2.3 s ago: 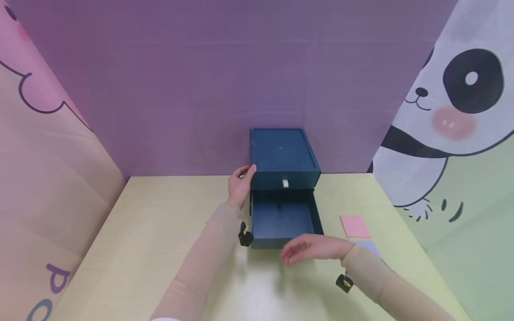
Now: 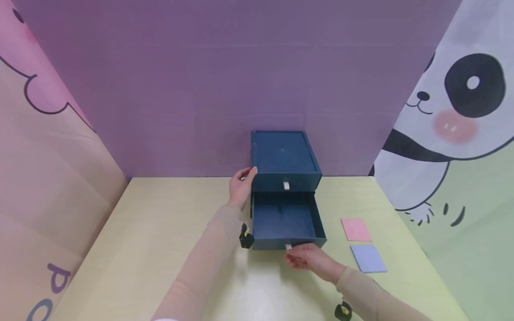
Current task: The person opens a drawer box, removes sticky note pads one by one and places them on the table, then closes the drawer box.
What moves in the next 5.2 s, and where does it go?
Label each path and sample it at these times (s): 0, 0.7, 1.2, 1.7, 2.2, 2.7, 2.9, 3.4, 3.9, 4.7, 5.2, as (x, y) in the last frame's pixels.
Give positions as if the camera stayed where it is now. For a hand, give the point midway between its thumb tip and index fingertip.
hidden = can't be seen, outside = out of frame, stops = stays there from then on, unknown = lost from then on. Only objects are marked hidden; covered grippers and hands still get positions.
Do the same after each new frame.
dark blue drawer with white tab: (288, 243) (288, 240) (288, 237) (288, 234) (287, 230) (288, 230) (287, 228) (286, 226) (286, 222) (285, 217) (284, 215)
right hand: (288, 254) (286, 250) (287, 247) (288, 242) (286, 239) (286, 238) (286, 237) (285, 235) (284, 230) (284, 225) (283, 222)

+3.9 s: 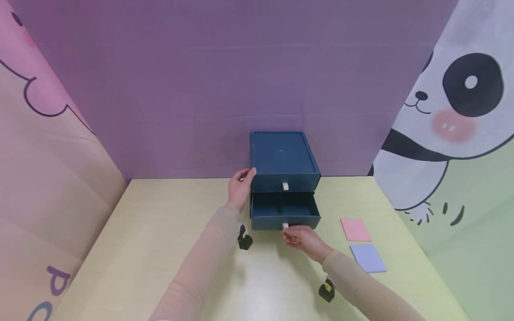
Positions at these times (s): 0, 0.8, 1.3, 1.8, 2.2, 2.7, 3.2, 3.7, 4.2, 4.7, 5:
dark blue drawer with white tab: (285, 223) (285, 218) (284, 215) (283, 212) (283, 209) (282, 206) (282, 203) (281, 201) stops
right hand: (284, 231) (283, 226) (282, 223) (282, 219) (282, 217) (280, 213) (280, 210) (279, 208) (280, 205) stops

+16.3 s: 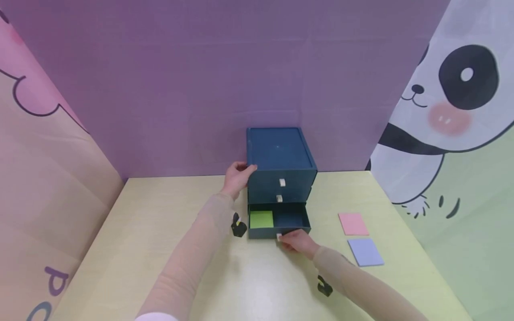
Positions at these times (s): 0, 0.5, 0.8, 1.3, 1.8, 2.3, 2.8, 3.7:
dark blue drawer with white tab: (279, 233) (279, 236) (280, 239) (280, 242) (280, 246) (281, 248) stops
right hand: (280, 242) (281, 244) (281, 247) (281, 251) (281, 254) (282, 257) stops

